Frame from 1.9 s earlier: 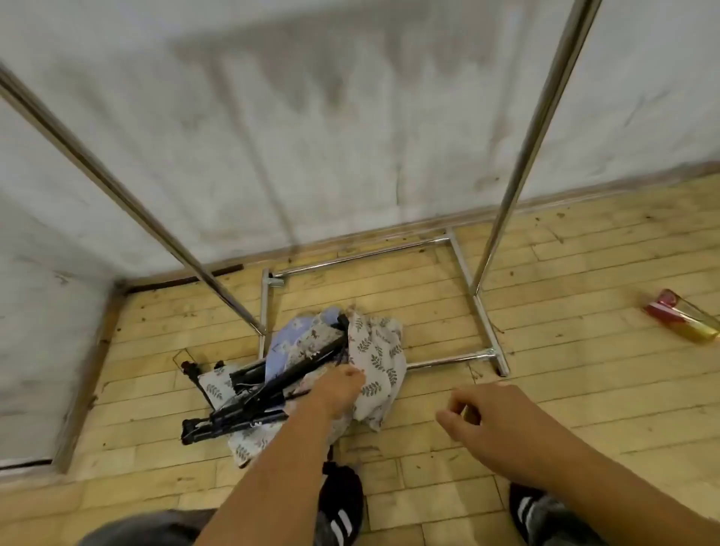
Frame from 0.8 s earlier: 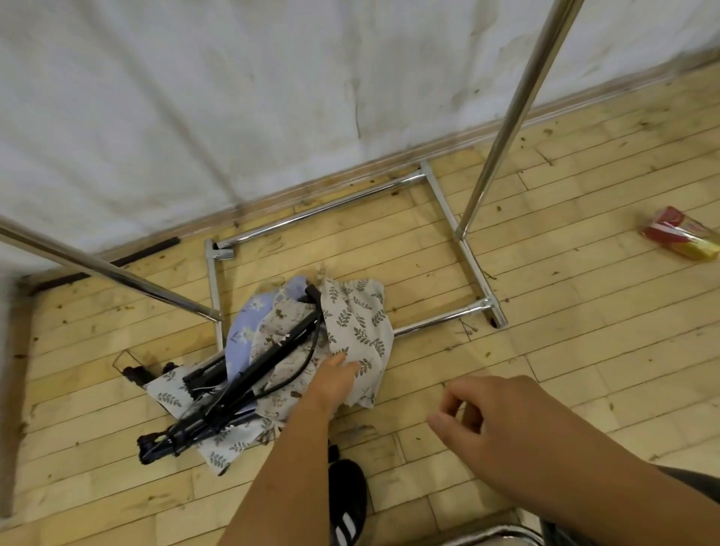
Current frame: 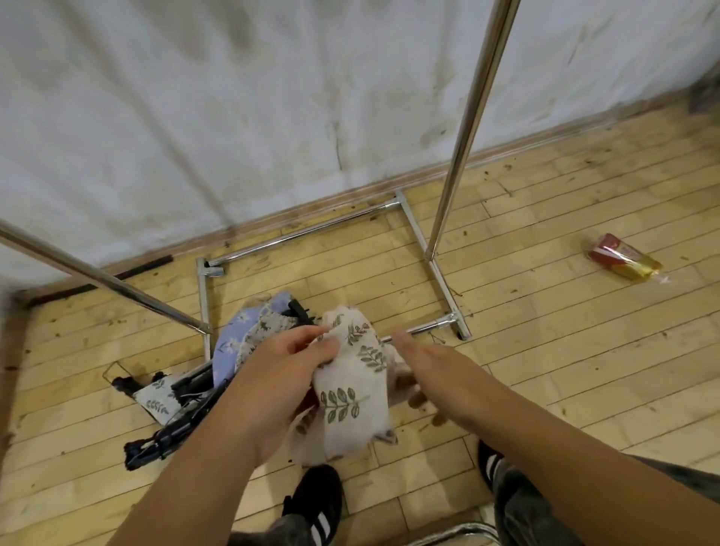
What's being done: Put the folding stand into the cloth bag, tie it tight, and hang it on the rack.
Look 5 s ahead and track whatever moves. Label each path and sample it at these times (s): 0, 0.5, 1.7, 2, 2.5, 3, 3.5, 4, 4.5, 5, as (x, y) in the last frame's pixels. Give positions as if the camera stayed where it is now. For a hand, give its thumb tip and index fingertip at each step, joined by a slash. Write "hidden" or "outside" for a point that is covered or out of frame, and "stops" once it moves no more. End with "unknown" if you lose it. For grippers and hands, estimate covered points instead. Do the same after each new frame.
cream leaf-print drawstring bag: (349, 388) (398, 372) (326, 360) (326, 360) (336, 340) (332, 331) (341, 330) (341, 338) (369, 376) (380, 318)
small metal needle: hidden hidden hidden hidden (416, 395) (416, 395) (417, 395) (427, 347) (418, 329) (386, 321)
left hand: (342, 341)/(347, 332) (424, 398)/(440, 393) (352, 327)/(335, 343) (340, 337)/(310, 354) (352, 358)/(333, 373) (355, 357)/(346, 346) (361, 361)/(351, 345) (367, 370)/(354, 379) (382, 392)/(377, 400) (382, 358)/(390, 346)
right hand: (390, 326)/(386, 360) (364, 332)/(380, 292) (405, 401)/(406, 389) (434, 408)/(434, 403) (423, 407)/(427, 407) (425, 402)/(425, 405) (423, 404)/(425, 406) (433, 358)/(428, 365) (412, 337)/(404, 356) (391, 329)/(390, 356)

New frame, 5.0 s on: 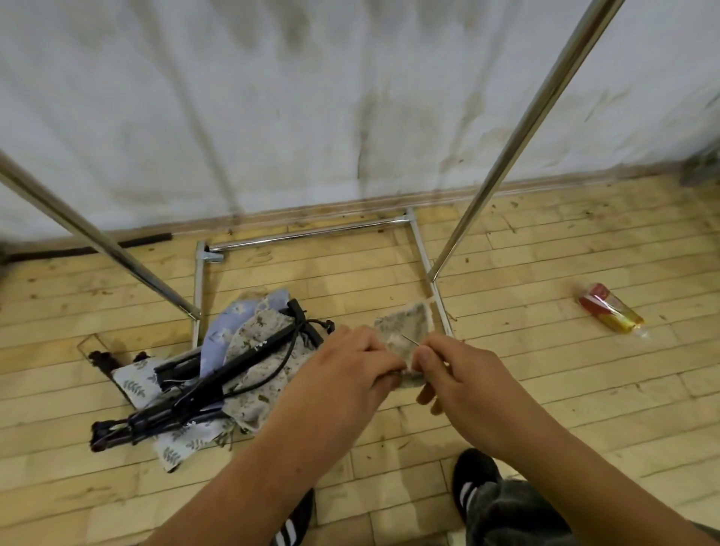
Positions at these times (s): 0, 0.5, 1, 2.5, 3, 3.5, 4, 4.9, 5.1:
cream leaf-print drawstring bag: (403, 335) (388, 371) (391, 392) (392, 358) (377, 381) (351, 398) (335, 389) (339, 375) (350, 369)
black pump-like folding stand with hose: (245, 362) (245, 362) (245, 362) (245, 362) (245, 362) (245, 362) (243, 362) (255, 364) (264, 355)
small metal needle: (409, 340) (413, 348) (397, 365) hidden hidden hidden hidden hidden hidden
left hand: (403, 376)/(409, 365) (343, 309)/(351, 298) (378, 379)/(372, 371) (347, 345)/(367, 316) (335, 355)/(357, 335) (256, 325)/(263, 323) (218, 387)/(201, 373) (232, 388)/(219, 401) (255, 367)/(244, 384)
right hand: (416, 349)/(412, 375) (423, 353)/(414, 367) (405, 362)/(392, 365) (425, 366)/(404, 296) (414, 371)/(395, 358) (373, 373)/(364, 361) (362, 362)/(363, 363) (369, 355)/(384, 372) (374, 354)/(396, 373)

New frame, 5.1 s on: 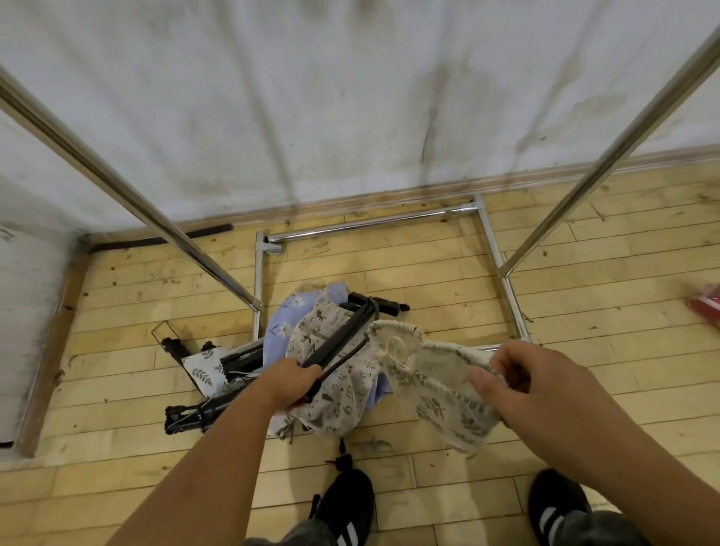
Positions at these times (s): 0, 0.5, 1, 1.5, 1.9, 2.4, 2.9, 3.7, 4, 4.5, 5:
cream leaf-print drawstring bag: (439, 385) (475, 402) (509, 415) (541, 345) (452, 375) (483, 461) (430, 532) (438, 534) (458, 536) (435, 459) (422, 417)
black pump-like folding stand with hose: (326, 352) (357, 332) (427, 315) (475, 337) (529, 351) (493, 375) (445, 415) (449, 438) (473, 426) (487, 402) (508, 401)
left hand: (319, 366)/(309, 383) (359, 358)/(348, 380) (426, 384)/(438, 403) (479, 425)/(474, 417) (664, 484)/(541, 382) (338, 282)/(371, 302) (282, 259)/(306, 255) (244, 255)/(293, 268) (263, 290)/(292, 301) (439, 346)/(379, 318) (415, 327)/(401, 349)
right hand: (468, 370)/(497, 395) (499, 349)/(520, 374) (575, 362)/(569, 355) (515, 307)/(461, 343) (528, 317)/(485, 337) (497, 380)/(459, 382) (469, 472)/(420, 434) (472, 493)/(425, 466) (492, 470)/(440, 459) (506, 435)/(462, 452) (505, 420)/(463, 417)

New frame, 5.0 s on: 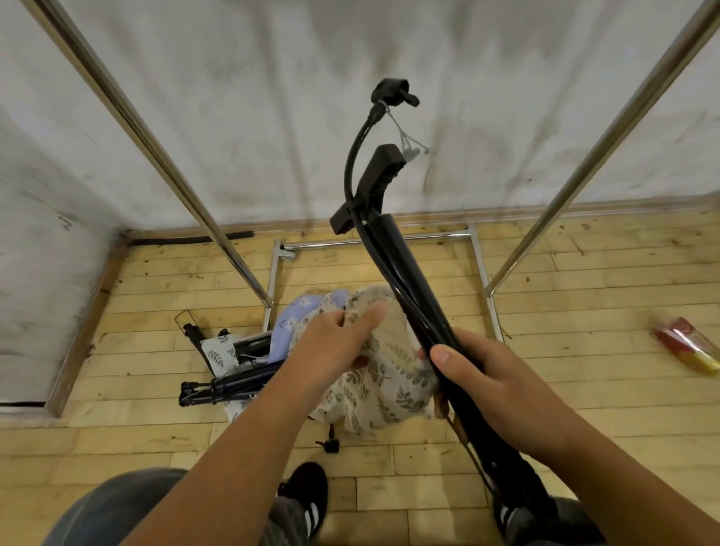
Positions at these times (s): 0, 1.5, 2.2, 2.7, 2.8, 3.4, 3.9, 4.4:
cream leaf-print drawstring bag: (388, 360) (309, 289) (294, 278) (296, 301) (297, 301) (325, 275) (310, 285) (351, 276)
black pump-like folding stand with hose: (444, 349) (442, 384) (434, 393) (438, 396) (438, 396) (438, 385) (436, 394) (438, 397)
left hand: (391, 303)/(382, 325) (309, 312)/(284, 238) (258, 259)/(260, 222) (258, 245)/(266, 250) (268, 242)/(275, 247) (294, 252)/(305, 234) (308, 260)/(321, 242) (339, 279)/(349, 264)
right hand: (433, 347)/(411, 352) (444, 393)/(421, 390) (440, 429)/(430, 407) (447, 439)/(431, 401) (447, 440)/(432, 403) (439, 411)/(434, 402) (435, 420)/(430, 413) (433, 415)/(429, 413)

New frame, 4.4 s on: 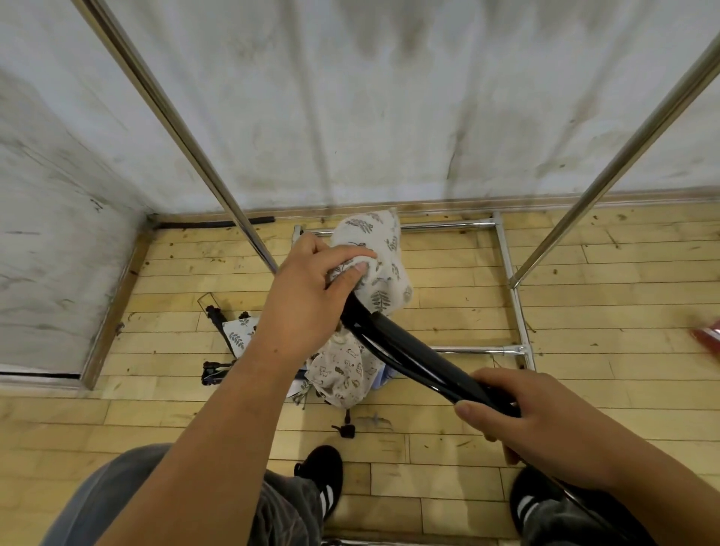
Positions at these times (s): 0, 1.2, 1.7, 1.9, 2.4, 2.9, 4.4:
cream leaf-print drawstring bag: (374, 259) (395, 246) (417, 274) (450, 280) (443, 275) (419, 265) (461, 315)
black pump-like folding stand with hose: (461, 386) (497, 386) (511, 385) (522, 386) (506, 382) (505, 386) (502, 404)
left hand: (362, 262)/(372, 247) (369, 264)/(365, 272) (387, 282)/(388, 287) (433, 323)/(431, 328) (385, 280)/(388, 267) (364, 260)/(380, 243) (474, 338)/(483, 313)
right hand: (456, 405)/(451, 402) (464, 339)/(427, 375) (475, 321)/(432, 362) (489, 317)/(445, 351) (475, 321)/(446, 353) (471, 332)/(449, 322) (464, 335)/(449, 353)

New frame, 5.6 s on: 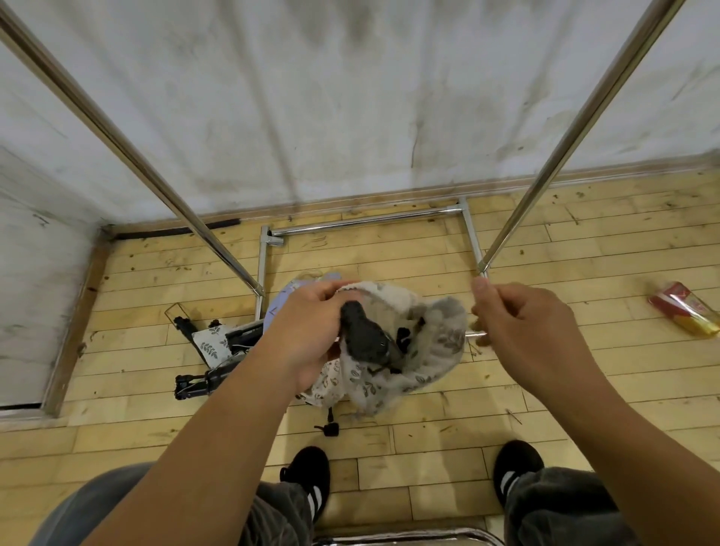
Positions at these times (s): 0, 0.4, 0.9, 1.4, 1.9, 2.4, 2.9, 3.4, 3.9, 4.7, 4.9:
cream leaf-print drawstring bag: (405, 343) (352, 323) (375, 327) (380, 329) (375, 327) (384, 314) (416, 364) (423, 346) (430, 329) (434, 324) (427, 314)
black pump-like folding stand with hose: (371, 340) (413, 363) (429, 362) (429, 354) (409, 332) (413, 358) (445, 307) (467, 300) (480, 293) (484, 287) (484, 286)
left hand: (359, 292)/(372, 289) (363, 300)/(375, 307) (355, 286)/(365, 295) (369, 281)/(383, 289) (365, 283)/(379, 286) (373, 280)/(382, 283) (392, 322)/(407, 281) (407, 330)/(391, 328) (380, 314)/(393, 307) (412, 338)/(394, 303) (400, 320)/(397, 316)
right hand: (479, 277)/(474, 322) (423, 335)/(427, 319) (440, 368)/(453, 316) (412, 331)/(409, 327) (400, 370)/(396, 325) (391, 392)/(376, 339) (409, 337)/(418, 314) (425, 316)/(458, 283) (438, 307)/(471, 272) (443, 299)/(477, 268) (441, 299)/(475, 267)

